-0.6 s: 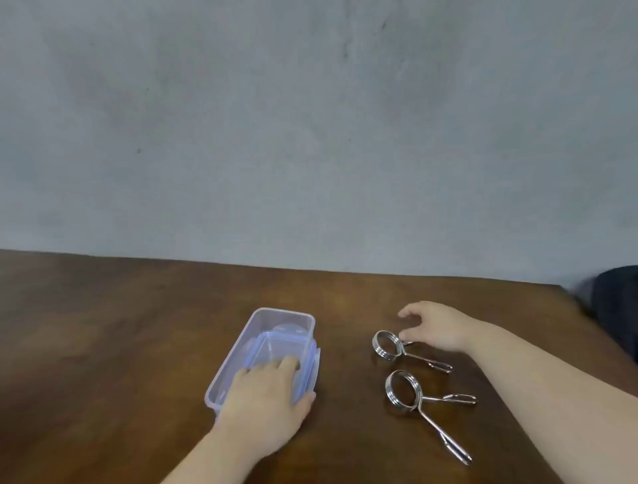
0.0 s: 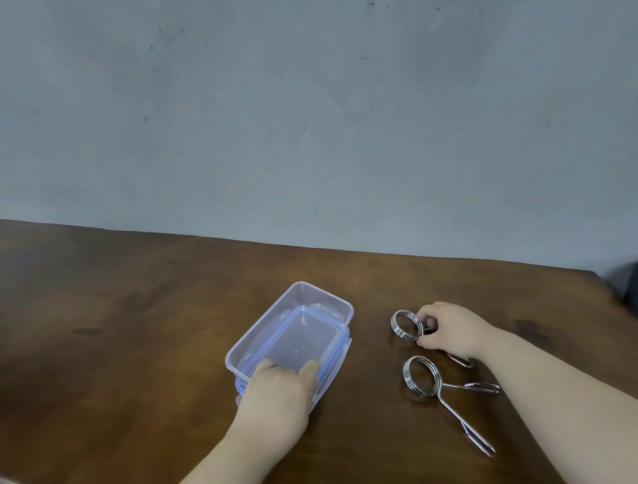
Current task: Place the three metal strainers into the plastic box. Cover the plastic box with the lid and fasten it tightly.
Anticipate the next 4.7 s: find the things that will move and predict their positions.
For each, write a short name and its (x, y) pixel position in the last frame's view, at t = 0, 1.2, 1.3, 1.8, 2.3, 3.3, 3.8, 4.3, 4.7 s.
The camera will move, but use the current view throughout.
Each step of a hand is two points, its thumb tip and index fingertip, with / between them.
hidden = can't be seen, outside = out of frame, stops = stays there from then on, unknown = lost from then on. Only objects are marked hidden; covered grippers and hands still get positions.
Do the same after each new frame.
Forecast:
clear plastic box: (289, 339) (346, 347) (348, 348) (362, 350) (366, 351) (369, 356) (368, 357) (385, 332) (403, 310)
clear lid with blue rim: (296, 357) (343, 374) (360, 374) (360, 374) (360, 374) (360, 374) (360, 374) (370, 380) (377, 386)
metal coil strainer with handles: (423, 331) (321, 347) (325, 349) (336, 352) stops
metal coil strainer with handles: (441, 389) (441, 389) (441, 389) (464, 405) (481, 383) (366, 355) (387, 350) stops
left hand: (308, 374)/(313, 364) (306, 379)/(321, 375) (305, 374)/(322, 374) (327, 370)/(337, 371) (329, 366)/(341, 369) (327, 368)/(333, 379) (332, 371)/(342, 375) (338, 402)/(320, 384) (345, 413)/(346, 412)
right hand: (418, 342)/(418, 332) (326, 357)/(336, 357) (333, 353)/(330, 339) (458, 433)/(442, 360) (468, 405)/(465, 379) (357, 365)/(363, 350) (374, 394)/(397, 388) (396, 359)/(426, 368) (415, 337)/(445, 348)

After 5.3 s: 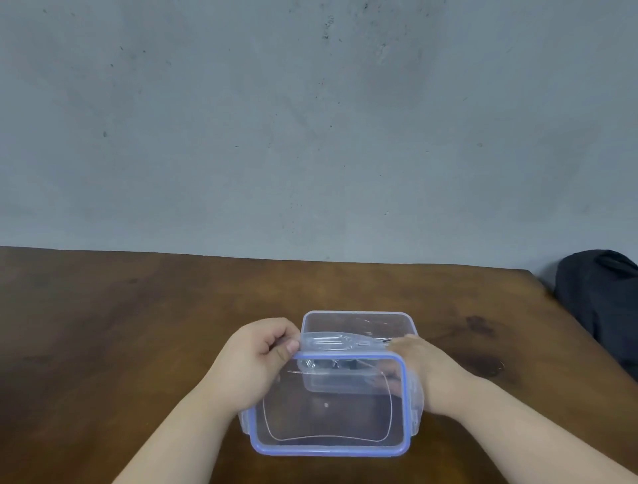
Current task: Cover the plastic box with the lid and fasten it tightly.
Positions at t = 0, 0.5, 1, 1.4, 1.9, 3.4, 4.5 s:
clear lid with blue rim: (331, 399) (355, 344) (359, 336) stops
left hand: (293, 341)/(296, 352) (324, 291)/(326, 302) (338, 293)/(338, 301) (319, 313)/(324, 295) (319, 314)/(324, 299) (391, 370)/(368, 309) (364, 374)/(353, 303)
right hand: (371, 374)/(391, 382) (406, 319)/(415, 337) (411, 317)/(417, 328) (410, 320)/(400, 304) (404, 330)/(393, 311) (398, 344)/(400, 314) (379, 385)/(372, 306)

